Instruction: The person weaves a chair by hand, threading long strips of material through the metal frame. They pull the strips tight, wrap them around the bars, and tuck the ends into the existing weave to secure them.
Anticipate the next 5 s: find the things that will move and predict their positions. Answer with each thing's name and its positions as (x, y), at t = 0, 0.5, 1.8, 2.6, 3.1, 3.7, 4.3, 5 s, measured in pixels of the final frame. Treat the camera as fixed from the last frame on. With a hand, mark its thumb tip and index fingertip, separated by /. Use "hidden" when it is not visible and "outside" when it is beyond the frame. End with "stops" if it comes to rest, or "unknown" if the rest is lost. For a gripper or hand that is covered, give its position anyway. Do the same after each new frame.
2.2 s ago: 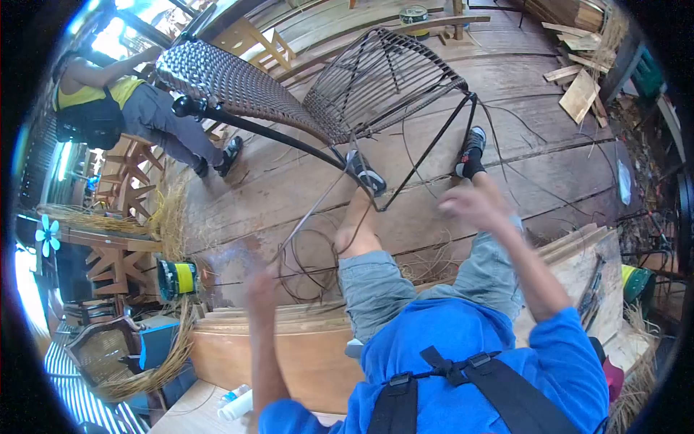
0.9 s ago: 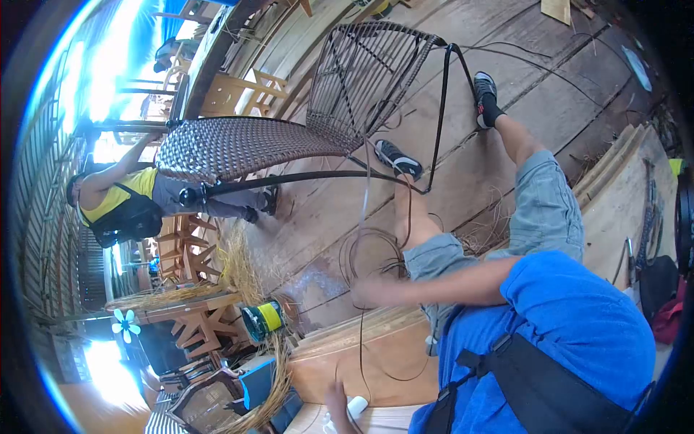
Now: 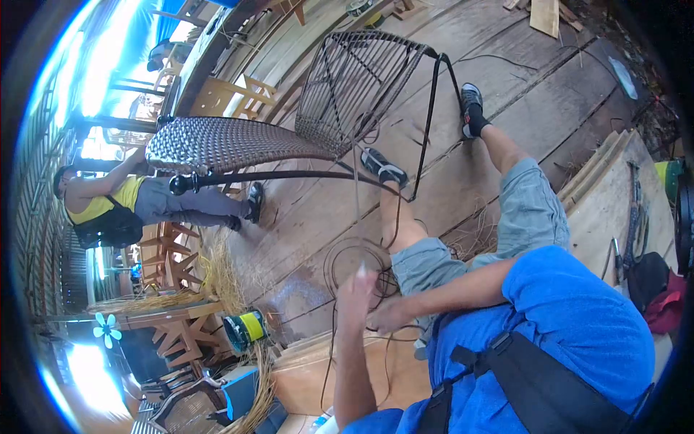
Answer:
metal-framed chair with brown weave: (309, 141) (309, 141) (313, 152) (318, 155) (321, 159) (332, 147) (333, 145) (323, 145)
long brown weaving strip: (359, 250) (358, 266) (381, 144) (367, 146) (377, 150) (377, 155) (379, 150) (384, 152)
left hand: (363, 282)/(368, 283) (348, 301)/(355, 299) (286, 120)/(284, 122) (302, 122)/(302, 128) (304, 130)/(303, 135) (319, 116)/(315, 117) (347, 136)/(346, 137) (366, 213)/(374, 210)
right hand: (382, 332)/(380, 329) (366, 307)/(369, 308) (390, 152)/(389, 159) (375, 151)/(379, 159) (388, 155)/(390, 162) (388, 161)/(390, 166) (387, 156)/(393, 161) (396, 155)/(399, 167)

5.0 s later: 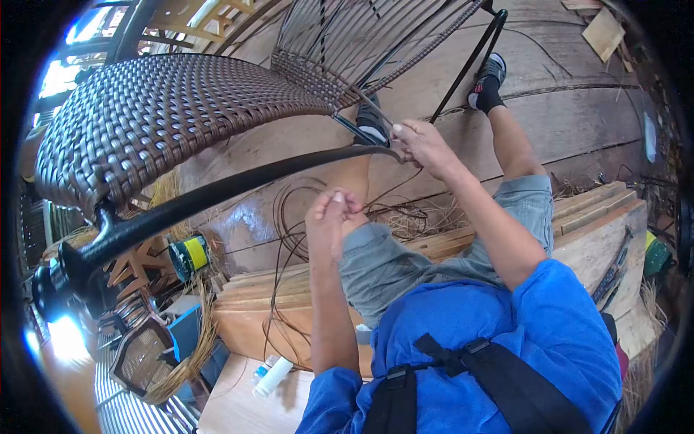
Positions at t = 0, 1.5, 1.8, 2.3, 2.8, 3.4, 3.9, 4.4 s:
long brown weaving strip: (382, 116) (391, 97) (364, 99) (368, 106) (371, 107) (368, 109) (375, 114) (375, 115)
left hand: (339, 193)/(350, 190) (334, 64)/(328, 61) (333, 64)/(325, 61) (335, 64)/(327, 61) (355, 69)/(356, 64) (347, 135)/(348, 133) (350, 113)/(360, 113) (334, 103)/(360, 104)
right hand: (396, 125)/(396, 141) (401, 81)/(404, 78) (370, 100)/(371, 110) (376, 114)/(380, 126) (373, 112)/(381, 117) (374, 110)/(378, 121) (382, 115)/(383, 127) (382, 119)/(383, 131)

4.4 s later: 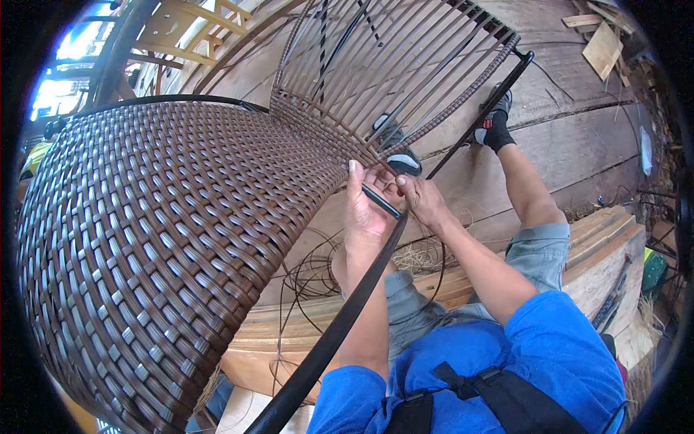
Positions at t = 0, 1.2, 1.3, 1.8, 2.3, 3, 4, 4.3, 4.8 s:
long brown weaving strip: (390, 170) (384, 158) (386, 159) (397, 170) (406, 167) (425, 129) (383, 146) (400, 195) (398, 182)
left hand: (349, 165)/(376, 161) (346, 160)/(370, 151) (346, 159)/(375, 152) (385, 188)/(374, 197) (392, 166)/(383, 149) (390, 160)/(378, 145) (390, 160)/(381, 152) (378, 204)/(372, 198) (366, 172)/(391, 170)
right hand: (400, 178)/(398, 186) (387, 142)/(385, 141) (386, 142)/(383, 144) (411, 181)/(415, 188) (423, 186)/(429, 175) (430, 121)/(421, 120) (383, 159)/(380, 162) (444, 178)/(436, 194) (425, 170)/(420, 183)

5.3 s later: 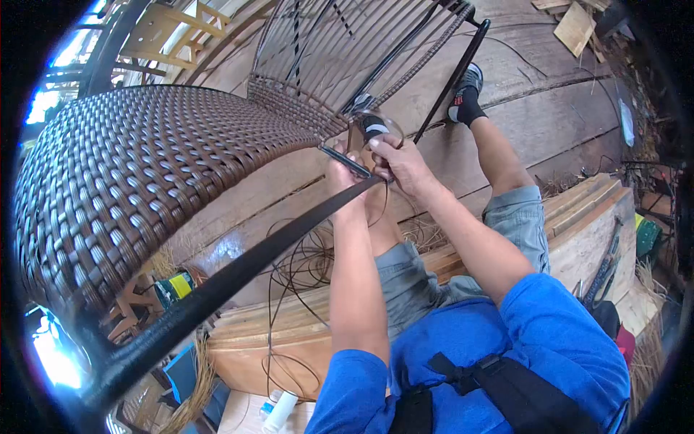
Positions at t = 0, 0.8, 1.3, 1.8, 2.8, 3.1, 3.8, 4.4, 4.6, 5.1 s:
metal-framed chair with brown weave: (284, 119) (284, 119) (284, 119) (284, 119) (284, 116) (285, 117) (286, 118) (285, 117) (286, 122) (274, 141)
long brown weaving strip: (369, 146) (419, 143) (445, 159) (359, 133) (367, 104) (364, 103) (359, 103) (373, 104) (379, 102) (403, 59)
left hand: (338, 144)/(346, 147) (351, 151)/(359, 159) (350, 160)/(354, 154) (373, 161)/(377, 153) (350, 123)/(351, 114) (351, 129)/(353, 118) (357, 129)/(347, 112) (344, 147)/(350, 143) (332, 160)/(340, 158) (324, 177)/(333, 175)
right hand: (374, 142)/(373, 150) (547, 70)/(533, 59) (610, 128)/(613, 117) (362, 141)/(359, 142) (397, 79)/(375, 81) (388, 89)/(368, 91) (393, 95)/(373, 93) (394, 93)/(376, 93) (391, 93)/(376, 91) (400, 102)/(385, 91)

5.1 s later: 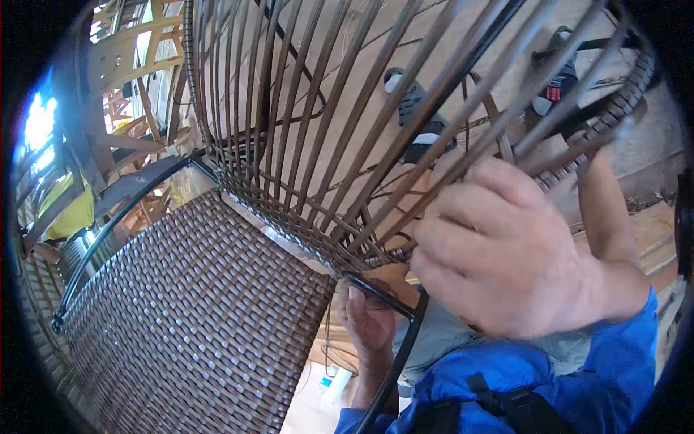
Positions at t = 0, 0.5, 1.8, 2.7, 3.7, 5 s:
metal-framed chair with brown weave: (276, 239) (273, 237) (274, 241) (262, 246) (277, 220) (276, 244)
long brown weaving strip: (493, 119) (477, 107) (530, 254) (499, 276) (411, 396) (436, 305)
left hand: (353, 290)/(365, 279) (333, 287)/(367, 229) (340, 288)/(376, 248) (340, 292)/(371, 258) (338, 281)/(367, 249) (370, 280)/(385, 289)
right hand: (467, 291)/(439, 264) (461, 285)/(433, 263) (394, 278)/(397, 264) (390, 293)/(391, 284) (423, 389)/(411, 396) (359, 270)/(361, 250)

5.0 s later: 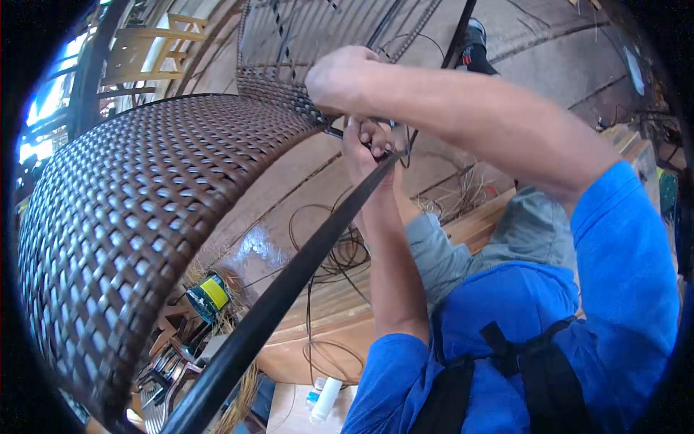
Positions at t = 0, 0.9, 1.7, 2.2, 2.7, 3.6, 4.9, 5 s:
long brown weaving strip: (403, 136) (382, 120) (367, 106) (368, 78) (367, 77) (371, 76) (351, 102) (353, 97)
left hand: (351, 119)/(362, 121) (347, 116)/(359, 111) (327, 129)/(339, 120) (350, 123)/(360, 113) (342, 119)/(354, 123) (349, 119)/(356, 125) (316, 105)/(336, 104) (320, 105)/(334, 103)
right hand: (344, 97)/(344, 92) (358, 85)/(359, 74) (376, 97)/(363, 93) (376, 93)/(370, 95) (366, 81)/(388, 94) (366, 89)/(355, 94) (358, 85)/(357, 99) (363, 100)/(369, 110)

